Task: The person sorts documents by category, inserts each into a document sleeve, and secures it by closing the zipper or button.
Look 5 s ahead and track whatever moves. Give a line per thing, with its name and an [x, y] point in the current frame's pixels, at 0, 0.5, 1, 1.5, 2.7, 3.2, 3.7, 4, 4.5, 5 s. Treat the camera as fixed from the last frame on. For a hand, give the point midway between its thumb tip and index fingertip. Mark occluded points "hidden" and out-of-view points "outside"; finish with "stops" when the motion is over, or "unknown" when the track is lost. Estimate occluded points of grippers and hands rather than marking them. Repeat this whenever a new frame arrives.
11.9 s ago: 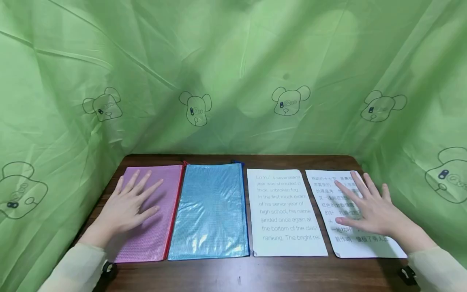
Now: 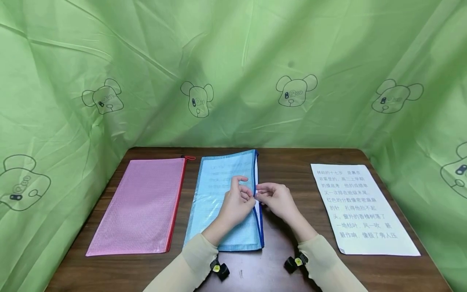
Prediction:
white sheet with English text: [228, 200] [226, 200] [225, 200] [221, 204] [221, 204] [223, 205] [222, 209] [220, 215] stops
blue zippered document sleeve: [226, 200] [226, 200] [225, 200] [219, 203] [222, 205] [222, 205] [220, 209] [218, 214] stops
left hand: [249, 190] [249, 190] [249, 190] [247, 198] [247, 158] [246, 160] [247, 157] [248, 163] [247, 162] [246, 159]
right hand: [255, 193] [254, 193] [253, 193] [265, 186] [260, 162] [254, 161] [253, 162] [254, 163] [254, 165] [253, 173]

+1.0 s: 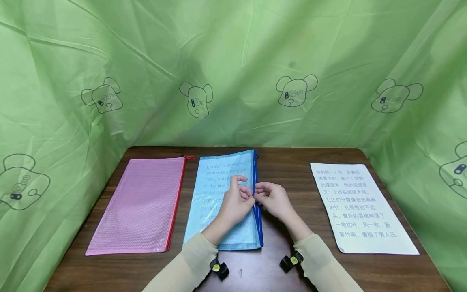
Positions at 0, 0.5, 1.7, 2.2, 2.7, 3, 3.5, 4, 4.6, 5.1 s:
white sheet with English text: [225, 200] [221, 203] [221, 203] [223, 204] [222, 209] [220, 214] [219, 215] [218, 213] [226, 195] [223, 189]
blue zippered document sleeve: [225, 200] [219, 202] [222, 204] [222, 204] [220, 208] [218, 214] [217, 214] [216, 213] [225, 194] [222, 189]
left hand: [249, 190] [247, 198] [247, 158] [246, 160] [247, 157] [248, 162] [247, 161] [246, 158] [223, 136] [210, 130]
right hand: [253, 192] [265, 185] [260, 161] [254, 161] [253, 162] [254, 163] [254, 164] [253, 172] [260, 191] [271, 199]

